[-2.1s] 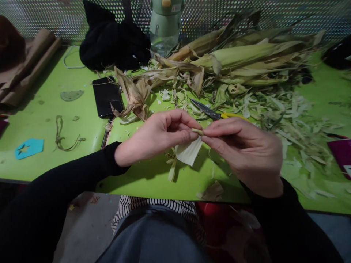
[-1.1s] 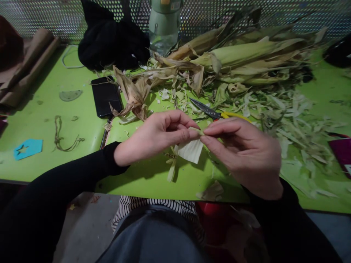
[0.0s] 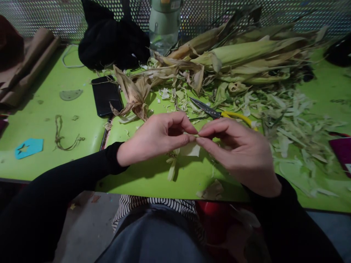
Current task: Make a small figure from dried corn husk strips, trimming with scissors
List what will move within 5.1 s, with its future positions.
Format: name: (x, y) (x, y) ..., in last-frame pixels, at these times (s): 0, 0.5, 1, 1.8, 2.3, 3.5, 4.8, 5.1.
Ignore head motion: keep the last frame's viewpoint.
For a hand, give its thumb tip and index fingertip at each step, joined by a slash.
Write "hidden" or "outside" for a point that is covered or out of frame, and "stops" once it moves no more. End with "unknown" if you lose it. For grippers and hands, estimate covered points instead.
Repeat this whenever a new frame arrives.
scissors with red and yellow handles: (219, 115) (219, 115) (217, 115) (218, 117) hidden (197, 123) hidden (205, 119)
small pale corn husk piece: (192, 145) (195, 135) (180, 97) (161, 71) (152, 67) (174, 83) (166, 88) (171, 95)
left hand: (197, 137)/(193, 137) (192, 131)/(191, 133) (178, 95)/(170, 99) (157, 74)/(149, 75) (150, 71)/(141, 74) (173, 89)/(166, 97) (172, 91)/(164, 93) (176, 96)/(169, 98)
right hand: (196, 136)/(198, 136) (190, 137)/(196, 127) (209, 125)/(221, 123) (224, 122)/(228, 121) unknown

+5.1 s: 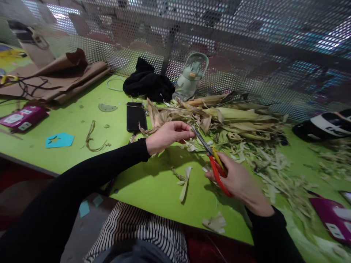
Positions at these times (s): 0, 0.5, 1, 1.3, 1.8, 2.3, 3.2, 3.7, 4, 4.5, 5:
small pale corn husk piece: (193, 131) (194, 133) (200, 149) (207, 158) (211, 161) (206, 160) (203, 159) (204, 163) (204, 160) (200, 161) (204, 162)
left hand: (196, 134)/(191, 133) (197, 135)/(191, 135) (204, 145)/(197, 143) (208, 155)/(202, 151) (216, 161)/(206, 157) (209, 162)/(201, 159) (201, 148)/(199, 157) (210, 161)/(200, 162) (209, 163)/(202, 159) (200, 161)/(199, 160) (204, 170)/(204, 163)
right hand: (200, 165)/(207, 157) (206, 161)/(209, 163) (205, 158)/(211, 146) (202, 162)/(206, 155) (211, 160)/(208, 162) (206, 162)/(205, 160) (205, 158)/(207, 160) (204, 159)/(205, 160) (203, 161)/(203, 162) (199, 162)/(198, 157) (207, 160)/(209, 164)

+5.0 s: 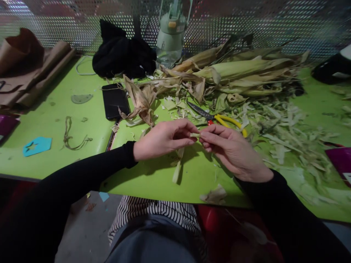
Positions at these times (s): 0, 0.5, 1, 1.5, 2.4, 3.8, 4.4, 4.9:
small pale corn husk piece: (196, 135) (194, 139) (195, 141) (217, 138) (203, 140) (200, 135) hidden hidden
knotted corn husk figure: (178, 163) (178, 163) (183, 162) (203, 143) (198, 141) (201, 149) (195, 163) (199, 152)
left hand: (197, 145)/(197, 136) (194, 137)/(190, 137) (177, 160)/(177, 157) (202, 144)/(197, 140) (219, 153)/(199, 144) (202, 152)/(204, 154) (194, 166)/(194, 166) (197, 153)/(196, 154)
right hand: (198, 133)/(203, 136) (191, 138)/(193, 138) (198, 138)/(200, 139) (222, 139)/(220, 134) (203, 142)/(202, 142) (204, 134)/(202, 134) (192, 149)/(191, 153) (201, 148)/(202, 142)

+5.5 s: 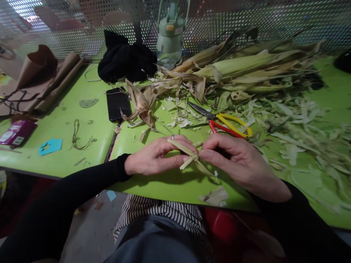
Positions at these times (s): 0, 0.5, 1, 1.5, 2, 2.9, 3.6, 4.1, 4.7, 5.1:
small pale corn husk piece: (198, 145) (202, 143) hidden hidden hidden hidden (201, 143) (224, 131) (222, 129) (221, 128)
knotted corn husk figure: (194, 157) (191, 139) (191, 150) (194, 150) (193, 150) (193, 148) (203, 167) (194, 144) (199, 168) (198, 168)
left hand: (190, 160)/(200, 161) (192, 143)/(191, 143) (191, 151)/(193, 147) (192, 154)/(196, 149) (197, 157)/(196, 152) (191, 152)/(191, 151) (201, 173)/(203, 175) (196, 150)/(195, 149) (198, 178)/(199, 176) (198, 176)/(198, 175)
right hand: (197, 149)/(205, 160) (192, 151)/(201, 146) (195, 157)/(197, 169) (192, 162)/(197, 174) (196, 137)/(212, 158) (191, 160)/(203, 178) (194, 143)/(202, 154) (220, 132)/(215, 126) (198, 157)/(194, 154) (200, 159)/(198, 161)

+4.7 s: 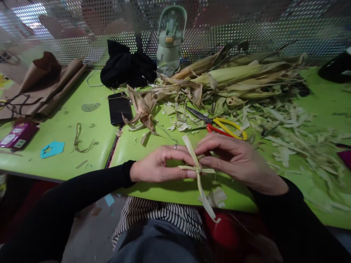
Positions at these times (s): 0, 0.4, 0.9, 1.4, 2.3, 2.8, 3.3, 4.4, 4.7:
small pale corn husk piece: (218, 133) (217, 132) (216, 130) (193, 146) (188, 143) (190, 143) hidden hidden hidden
knotted corn husk figure: (198, 169) (197, 169) (191, 147) (186, 145) (184, 144) (186, 144) (184, 145) (184, 147) (193, 147)
left hand: (197, 179)/(198, 177) (197, 177)/(197, 176) (195, 155)/(194, 155) (196, 149)/(190, 149) (188, 147)/(186, 147) (186, 150)/(192, 150) (190, 148)/(193, 150) (193, 155)/(190, 154) (199, 160)/(187, 140)
right hand: (196, 159)/(193, 156) (198, 161)/(197, 162) (216, 134)/(216, 133) (196, 151)/(192, 148) (191, 147)/(188, 142) (192, 146)/(191, 142) (195, 151)/(187, 140) (192, 146)/(190, 147) (195, 140)/(195, 141)

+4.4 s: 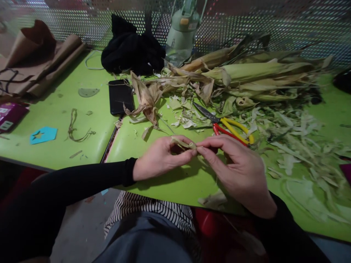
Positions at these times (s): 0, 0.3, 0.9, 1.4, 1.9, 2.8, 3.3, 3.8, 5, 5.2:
scissors with red and yellow handles: (218, 121) (218, 121) (218, 121) (218, 121) (218, 121) (218, 121) (218, 122) (224, 132) (209, 141) (206, 142)
knotted corn husk figure: (190, 146) (200, 147) (195, 145) (194, 144) (194, 139) (191, 141) (175, 122) (165, 106) (166, 110) (167, 111)
left hand: (199, 155)/(195, 154) (207, 162)/(194, 138) (200, 146)/(195, 145) (194, 144)/(189, 141) (197, 143)/(192, 140) (204, 145)/(193, 141) (183, 119)/(177, 125) (174, 104)/(167, 104) (179, 108)/(161, 105) (179, 109)/(161, 106)
right hand: (199, 146)/(197, 147) (203, 140)/(203, 141) (200, 146)/(204, 142) (202, 141)/(201, 138) (195, 144)/(199, 140) (196, 143)/(194, 142) (227, 136)/(229, 133) (227, 148)/(229, 144) unknown

